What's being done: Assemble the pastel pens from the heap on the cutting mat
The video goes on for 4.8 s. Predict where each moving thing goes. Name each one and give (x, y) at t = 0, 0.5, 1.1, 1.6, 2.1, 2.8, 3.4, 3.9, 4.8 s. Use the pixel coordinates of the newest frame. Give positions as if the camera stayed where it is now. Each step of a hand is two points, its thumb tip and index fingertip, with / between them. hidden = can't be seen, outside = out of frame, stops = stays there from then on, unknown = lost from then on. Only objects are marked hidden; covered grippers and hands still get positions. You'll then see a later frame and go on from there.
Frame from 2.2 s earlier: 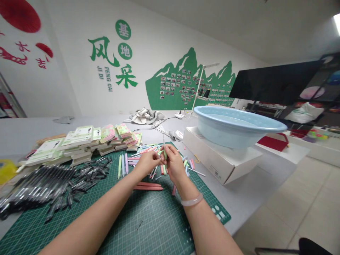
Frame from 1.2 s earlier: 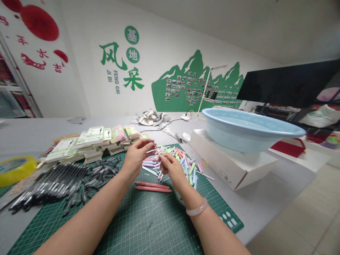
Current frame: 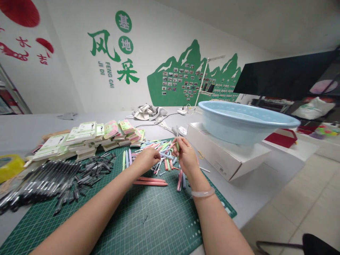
green pen barrel: (177, 147) (184, 144) (182, 145) (183, 145) (181, 146) (173, 148) (157, 158) (153, 158) (149, 169)
green pen tip section: hidden hidden hidden hidden hidden hidden (141, 134) (146, 146) (142, 150)
white pen refill: (177, 134) (185, 131) (182, 133) (183, 133) (180, 133) (171, 137) (152, 147) hidden hidden
left hand: (159, 160)/(160, 161) (159, 150)/(162, 150) (166, 144)/(166, 145) (149, 143)/(152, 143) (142, 143)/(145, 143) (158, 139)/(157, 139) (140, 134)/(141, 133) (148, 148)/(149, 146) (143, 152)/(146, 150)
right hand: (179, 139)/(176, 142) (185, 137)/(183, 140) (183, 137)/(181, 141) (184, 138)/(181, 141) (182, 138)/(180, 142) (173, 141)/(170, 144) (156, 151)/(154, 157) (152, 153)/(150, 159) (149, 157)/(142, 166)

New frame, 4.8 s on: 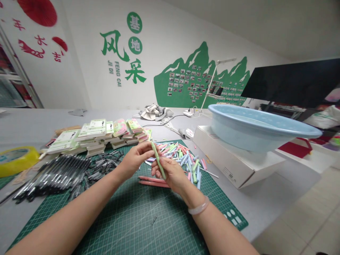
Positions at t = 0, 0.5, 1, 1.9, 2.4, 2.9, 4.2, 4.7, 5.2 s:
green pen barrel: (161, 170) (161, 167) (161, 169) (161, 170) (159, 172) (155, 166) (130, 159) (132, 156) (132, 156)
green pen tip section: (155, 151) (157, 149) (157, 149) (157, 151) (157, 152) (152, 152) (129, 169) (131, 168) (133, 167)
left hand: (156, 152)/(159, 151) (158, 150)/(159, 140) (159, 150)/(158, 139) (157, 150)/(161, 147) (158, 152)/(161, 150) (152, 146)/(155, 146) (133, 154)/(131, 155) (151, 179)/(154, 179) (159, 189)/(160, 182)
right hand: (161, 158)/(153, 166) (161, 157)/(155, 163) (160, 159)/(155, 162) (163, 156)/(154, 165) (159, 162)/(155, 164) (159, 161)/(154, 156) (179, 149)/(179, 146) (171, 159)/(169, 159) (181, 158)/(179, 157)

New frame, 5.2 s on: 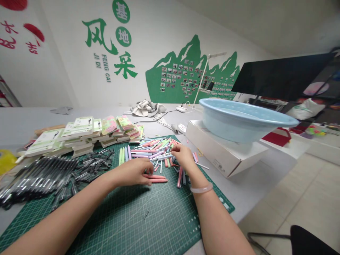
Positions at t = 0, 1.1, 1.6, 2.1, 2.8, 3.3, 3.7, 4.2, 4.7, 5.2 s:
pink pen barrel: hidden (177, 165) (155, 159) (167, 155) (166, 154) (166, 154) (173, 149) (166, 154) (156, 153) (157, 159)
left hand: (150, 184)/(151, 177) (178, 169)/(173, 174) (157, 159)/(155, 164) (143, 156)/(143, 157) (142, 163)/(145, 164) (148, 161)/(150, 163) (140, 165)/(142, 166) (147, 159)/(148, 160) (150, 155)/(151, 154) (148, 161)/(148, 157)
right hand: (173, 153)/(171, 152) (178, 146)/(177, 148) (157, 158)/(157, 156) (166, 149)/(166, 149) (164, 151)/(164, 153) (163, 151)/(163, 153) (172, 145)/(172, 147) (167, 147)/(165, 148) (152, 157)/(157, 158) (149, 159)/(150, 160)

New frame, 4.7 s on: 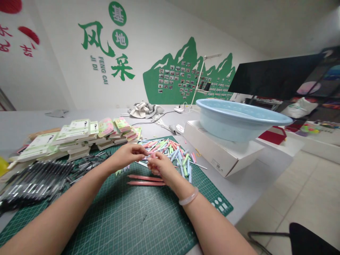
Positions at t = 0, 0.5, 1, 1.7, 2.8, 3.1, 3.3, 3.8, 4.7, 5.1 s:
pink pen barrel: (154, 155) (154, 160) (153, 161) (146, 167) (177, 148) (178, 155) (178, 156) (179, 155) (179, 155) (164, 162)
small pink pen end piece: hidden hidden hidden hidden hidden hidden hidden hidden (169, 145) (146, 158)
left hand: (147, 157)/(149, 156) (145, 163)/(146, 159) (144, 153)/(142, 156) (146, 155)/(146, 157) (172, 152)/(176, 153) (187, 154)/(189, 154) (188, 154)/(190, 154) (186, 154)/(188, 156) (171, 145)/(173, 141) (146, 159)/(147, 154)
right hand: (149, 159)/(155, 160) (146, 161)/(147, 162) (144, 160)/(145, 161) (134, 170)/(131, 167) (168, 146)/(168, 145) (170, 152)/(169, 151) (171, 152)/(169, 151) (171, 152)/(169, 151) (170, 151)/(170, 150) (152, 162)/(153, 161)

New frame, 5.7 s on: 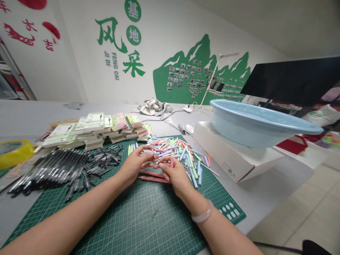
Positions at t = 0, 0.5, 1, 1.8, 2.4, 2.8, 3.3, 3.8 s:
pink pen barrel: (172, 163) (172, 164) (173, 164) (162, 165) (162, 164) (162, 165) (165, 169) (164, 167)
left hand: (154, 153)/(154, 150) (158, 156)/(157, 153) (160, 159)/(159, 157) (157, 152)/(156, 148) (159, 155)/(158, 151) (157, 156)/(156, 152) (156, 156)/(155, 155) (157, 156)/(156, 156)
right hand: (161, 163)/(162, 162) (161, 165)/(162, 162) (162, 164)/(163, 162) (158, 166)/(156, 166) (157, 168)/(154, 167) (163, 162)/(161, 160) stops

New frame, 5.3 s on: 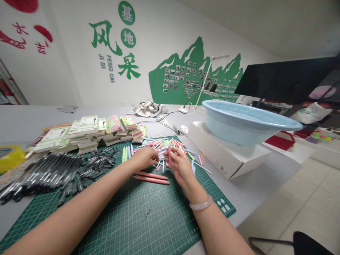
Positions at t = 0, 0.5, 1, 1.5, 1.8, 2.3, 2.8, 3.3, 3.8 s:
pink pen barrel: (169, 158) (173, 155) (174, 155) (173, 155) (171, 155) (161, 157) (160, 159) (158, 167) (158, 169)
white pen refill: hidden hidden hidden hidden (149, 165) (147, 136) (156, 144) (158, 151) (151, 149)
left hand: (156, 162)/(159, 162) (157, 159)/(157, 160) (164, 165)/(163, 161) (163, 167)/(159, 167) (151, 163)/(145, 164) (156, 142)/(154, 146) (159, 151)/(158, 154) (159, 149)/(156, 155) (155, 147)/(152, 154)
right hand: (170, 152)/(169, 150) (174, 150)/(173, 147) (174, 150)/(174, 147) (174, 150)/(173, 148) (175, 150)/(174, 146) (162, 159)/(163, 153) (160, 162)/(162, 156) (158, 164)/(159, 157) (158, 164)/(156, 158)

